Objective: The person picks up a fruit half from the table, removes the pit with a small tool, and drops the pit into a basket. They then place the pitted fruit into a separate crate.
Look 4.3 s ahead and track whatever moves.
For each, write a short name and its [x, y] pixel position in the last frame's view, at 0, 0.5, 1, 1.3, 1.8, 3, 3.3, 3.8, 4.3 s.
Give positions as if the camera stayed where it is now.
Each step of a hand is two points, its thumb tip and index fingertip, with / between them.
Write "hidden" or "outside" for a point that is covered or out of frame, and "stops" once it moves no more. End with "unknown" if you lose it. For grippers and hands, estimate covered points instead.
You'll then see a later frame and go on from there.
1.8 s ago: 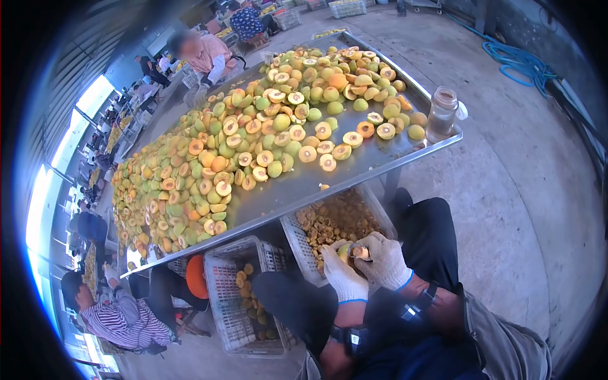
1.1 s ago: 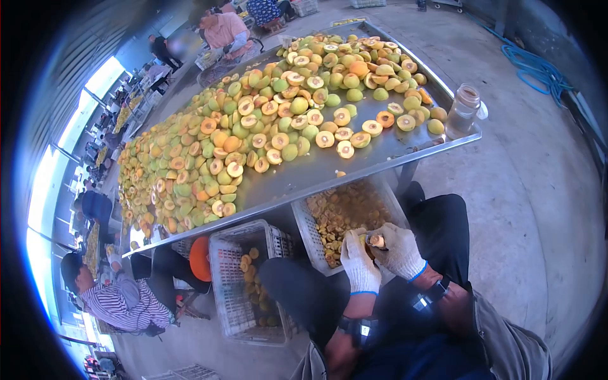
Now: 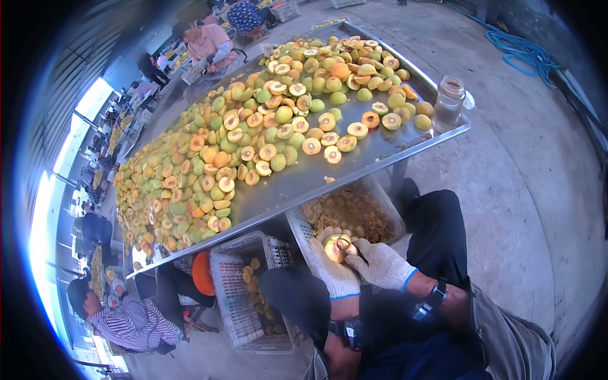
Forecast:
small metal pitting tool: [350, 249] [350, 250] [357, 248] [359, 252] [360, 258] [369, 260] [363, 259] [367, 235] [360, 239]
green-yellow peach half: [337, 248] [339, 247] [346, 242] [350, 242] [352, 245] [366, 250] [356, 242] [255, 275] hidden
left hand: [310, 242]/[329, 233] [313, 241]/[332, 233] [320, 228]/[343, 226] [322, 227]/[350, 228] [319, 225]/[358, 233] [345, 226]/[376, 245] [324, 226]/[360, 228] [220, 274]/[249, 260] [281, 257]/[276, 252]
right hand: [349, 256]/[357, 253] [349, 257]/[357, 250] [352, 256]/[360, 249] [355, 260]/[359, 260] [355, 267]/[355, 268] [366, 266]/[381, 282] [366, 265]/[383, 280] [365, 241]/[363, 256] [361, 248]/[369, 248]

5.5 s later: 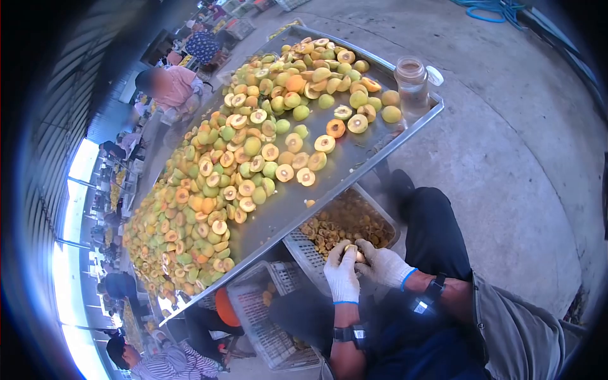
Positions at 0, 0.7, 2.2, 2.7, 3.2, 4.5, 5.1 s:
small metal pitting tool: [358, 255] [363, 250] [348, 269] [348, 273] [352, 279] [351, 288] [357, 247]
yellow peach half: [306, 177] [306, 177] [335, 266] [338, 269] [341, 272] [344, 278] [296, 276]
left hand: [351, 249]/[349, 243] [294, 183]/[285, 181] [324, 260]/[333, 256] [325, 261]/[335, 258] [315, 258]/[343, 261] [323, 257]/[346, 277] [275, 271]/[290, 268]
right hand: [358, 265]/[361, 240] [359, 260]/[366, 248] [347, 276]/[352, 270] [347, 279]/[349, 265] [350, 286]/[357, 286] [353, 287]/[371, 297] [353, 247]/[357, 262]

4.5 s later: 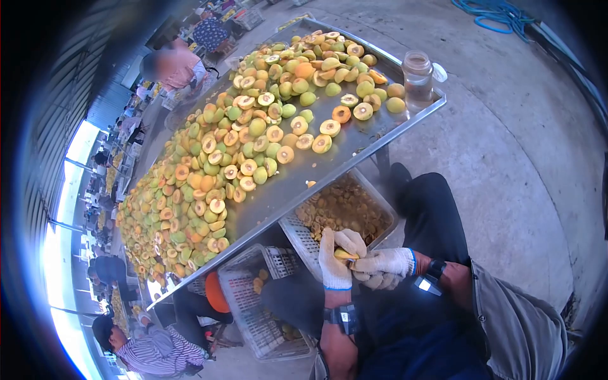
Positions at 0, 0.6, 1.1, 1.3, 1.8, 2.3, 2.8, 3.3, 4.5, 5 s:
small metal pitting tool: [351, 265] [357, 227] [355, 236] [355, 241] hidden hidden hidden hidden hidden hidden
yellow peach half: [345, 255] [294, 254] hidden hidden hidden hidden hidden hidden hidden hidden
left hand: [325, 231]/[347, 254] [274, 248]/[289, 245] [232, 291]/[231, 288] [285, 245]/[288, 240] [374, 217]/[370, 219] [332, 207]/[330, 206] [317, 205]/[314, 202] [319, 204]/[317, 205] [289, 200]/[286, 197] [304, 200]/[306, 206]
right hand: [353, 264]/[371, 276] [354, 226]/[356, 242] [350, 239]/[356, 252] [351, 245]/[357, 255] [349, 228]/[356, 223] [337, 213]/[334, 207] [331, 214]/[330, 209] [332, 220]/[332, 215] [325, 225]/[326, 219] [344, 245]/[345, 240]

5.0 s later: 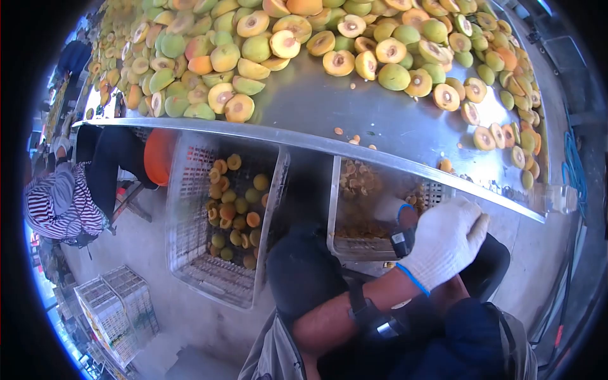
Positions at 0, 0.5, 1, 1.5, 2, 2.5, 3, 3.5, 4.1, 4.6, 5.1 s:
small metal pitting tool: hidden hidden [460, 242] [469, 249] [473, 245] [500, 255] [462, 271] [427, 284] [425, 282] [426, 286] [429, 290]
yellow peach half: [484, 139] [484, 139] [484, 139] [484, 139] [488, 153] [440, 239] [418, 259] [414, 266] [421, 268] [423, 271] [426, 277]
left hand: [482, 218]/[474, 222] [478, 217]/[470, 217] [396, 140]/[397, 144] [490, 149]/[480, 137] [497, 155]/[483, 136] [444, 233]/[451, 223] [407, 255]/[421, 241] [403, 252]/[422, 249] [415, 254]/[428, 248] [422, 247]/[431, 256] [422, 259]/[434, 259]
right hand: [362, 214]/[362, 205] [377, 198]/[380, 193] [453, 251]/[447, 253] [466, 257]/[456, 257] [469, 252]/[460, 246] [500, 258]/[487, 255] [468, 279]/[457, 267] [426, 302]/[426, 287] [425, 295]/[424, 276] [431, 297]/[422, 279] [435, 300]/[413, 294]

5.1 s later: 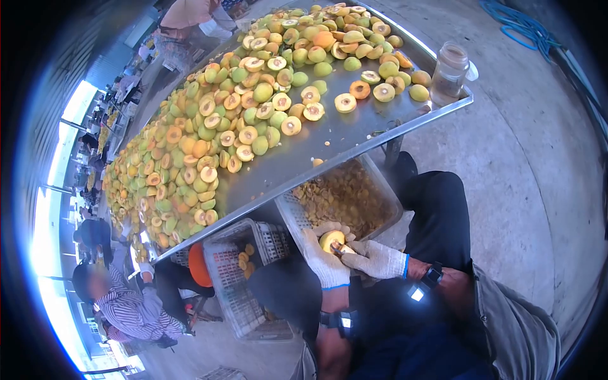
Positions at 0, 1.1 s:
left hand: [301, 233]/[328, 227] [311, 216]/[347, 233]

